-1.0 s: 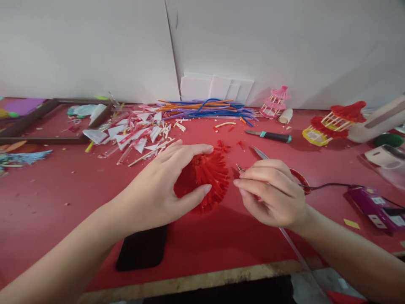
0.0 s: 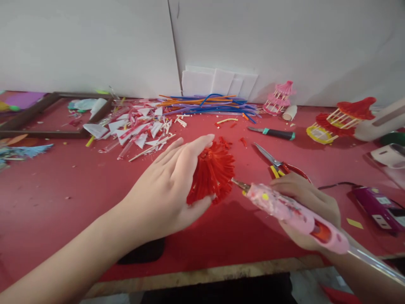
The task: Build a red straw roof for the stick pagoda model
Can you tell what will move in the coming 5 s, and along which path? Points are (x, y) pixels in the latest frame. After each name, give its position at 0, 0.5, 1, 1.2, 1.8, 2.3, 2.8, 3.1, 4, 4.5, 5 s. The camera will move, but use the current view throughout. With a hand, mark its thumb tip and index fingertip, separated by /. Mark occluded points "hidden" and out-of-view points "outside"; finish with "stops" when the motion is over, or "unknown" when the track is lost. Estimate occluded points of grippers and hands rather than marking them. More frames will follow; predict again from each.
pagoda model with red straw roof: (208, 173) (209, 172) (209, 172) (209, 173) (207, 173) (205, 175) (200, 176) stops
pink hot glue gun: (292, 215) (278, 218) (280, 217) (282, 222) (281, 215) (256, 184) (283, 182) stops
short red straw piece: hidden hidden hidden hidden hidden hidden (218, 126) (211, 121) (229, 169) (225, 181) (212, 176)
left hand: (209, 188)/(219, 143) (206, 183)/(215, 133) (205, 185)/(215, 136) (206, 185)/(212, 139) (203, 183)/(209, 143) (205, 183)/(208, 146) (217, 200)/(191, 121) (202, 131)/(200, 116) (222, 161)/(218, 170) (202, 150)/(206, 162) (201, 154)/(207, 163)
right hand: (274, 210)/(273, 198) (268, 204)/(266, 203) (271, 201)/(271, 208) (274, 204)/(274, 212) (278, 203)/(272, 200) (260, 164)/(251, 158) (219, 137)/(218, 141) (215, 122)/(214, 125) (238, 180)/(231, 188) (228, 187)/(227, 188) (215, 179)/(216, 176)

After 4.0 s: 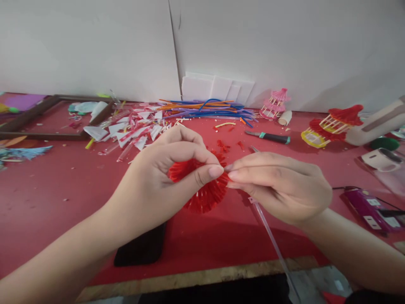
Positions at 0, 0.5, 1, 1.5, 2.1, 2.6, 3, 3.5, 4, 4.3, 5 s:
short red straw piece: (226, 171) (223, 183) (210, 178) (227, 176) (223, 187) (220, 187) hidden hidden hidden hidden hidden
left hand: (220, 163)/(216, 172) (201, 153)/(204, 164) (199, 157)/(205, 165) (199, 163)/(205, 155) (202, 165)/(206, 158) (203, 165)/(206, 158) (206, 170)/(208, 154) (209, 173)/(211, 155) (209, 168)/(210, 149) (208, 168)/(210, 151) (196, 162)/(208, 145)
right hand: (234, 181)/(228, 188) (225, 189)/(224, 189) (212, 181)/(214, 178) (234, 181)/(236, 184) (229, 185)/(227, 189) (229, 189)/(226, 194) (229, 188)/(225, 191) (229, 188)/(223, 193) (233, 193)/(221, 188) (234, 196)/(218, 188) (236, 191)/(223, 186)

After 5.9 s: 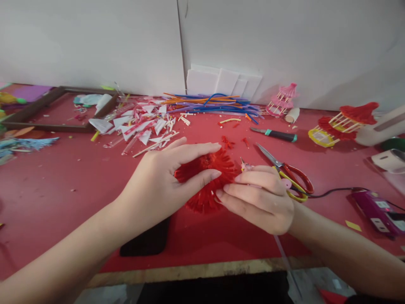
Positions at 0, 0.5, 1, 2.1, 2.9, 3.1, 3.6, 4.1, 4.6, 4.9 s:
pink hot glue gun: (266, 182) (266, 182) (266, 182) (266, 182) (276, 204) (279, 210) (289, 230) (292, 233) (272, 201) (255, 183)
left hand: (217, 170)/(221, 149) (217, 171)/(222, 151) (213, 173)/(224, 161) (216, 169)/(217, 149) (215, 174)/(217, 159) (216, 175)/(218, 159) (209, 166)/(219, 157) (208, 166)/(218, 158) (203, 163)/(215, 159) (208, 172)/(217, 157)
right hand: (227, 195)/(223, 200) (222, 200)/(218, 203) (220, 200)/(217, 195) (265, 173)/(258, 168) unknown

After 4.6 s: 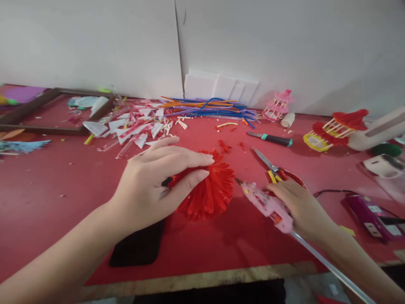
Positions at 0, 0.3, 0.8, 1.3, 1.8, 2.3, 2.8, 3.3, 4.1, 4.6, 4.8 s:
pagoda model with red straw roof: (202, 185) (203, 185) (189, 182) (191, 180) (176, 180) (191, 171) (198, 168) stops
pink hot glue gun: (268, 207) (252, 188) stops
short red straw piece: hidden hidden hidden hidden hidden hidden hidden (228, 129) (218, 151) (222, 171) (225, 164)
left hand: (199, 169)/(212, 165) (205, 179)/(213, 163) (187, 169)/(190, 158) (188, 167)/(191, 156) (169, 155)/(169, 147) (196, 156)/(197, 150) (202, 153)/(204, 146) (202, 150)/(210, 139) (208, 152)/(211, 153) (207, 153)/(214, 174) (212, 156)/(223, 167)
right hand: (273, 205)/(264, 192) (269, 186)/(254, 180) (213, 153)/(209, 152) (219, 145)/(213, 145) (208, 155)/(206, 154) (224, 147)/(223, 146) (221, 150)/(224, 150) (225, 135)/(221, 126) (222, 154)/(226, 148) (224, 176)/(229, 172) (231, 170)/(233, 171)

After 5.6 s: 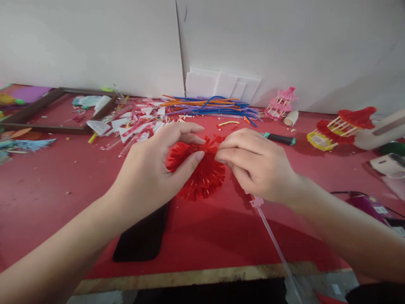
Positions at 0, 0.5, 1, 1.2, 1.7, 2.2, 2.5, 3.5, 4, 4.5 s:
left hand: (196, 155)/(203, 133) (196, 155)/(205, 132) (198, 156)/(206, 136) (197, 156)/(206, 136) (197, 159)/(205, 142) (198, 159)/(203, 146) (199, 159)/(202, 146) (202, 160)/(204, 144) stops
right hand: (232, 156)/(215, 165) (229, 164)/(225, 183) (223, 165)/(224, 180) (223, 162)/(222, 173) (216, 162)/(218, 174) (225, 171)/(225, 184) (222, 173)/(229, 189) (225, 175)/(224, 185) (224, 179)/(222, 184) (233, 171)/(218, 178)

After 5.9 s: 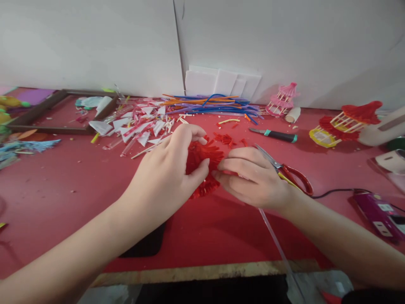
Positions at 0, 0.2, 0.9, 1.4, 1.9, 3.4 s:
pagoda model with red straw roof: (202, 167) (203, 168) (194, 166) (194, 166) (195, 165) hidden
pink hot glue gun: hidden hidden (251, 186) (273, 184) (296, 173) (306, 202)
left hand: (201, 160)/(204, 141) (201, 160)/(204, 141) (172, 145)/(176, 128) (185, 203)/(159, 158) (203, 190)/(189, 153) unknown
right hand: (219, 174)/(223, 184) (219, 176)/(224, 184) (268, 195)/(254, 179) (291, 188)/(275, 177) (308, 177)/(295, 166) (277, 196)/(283, 195)

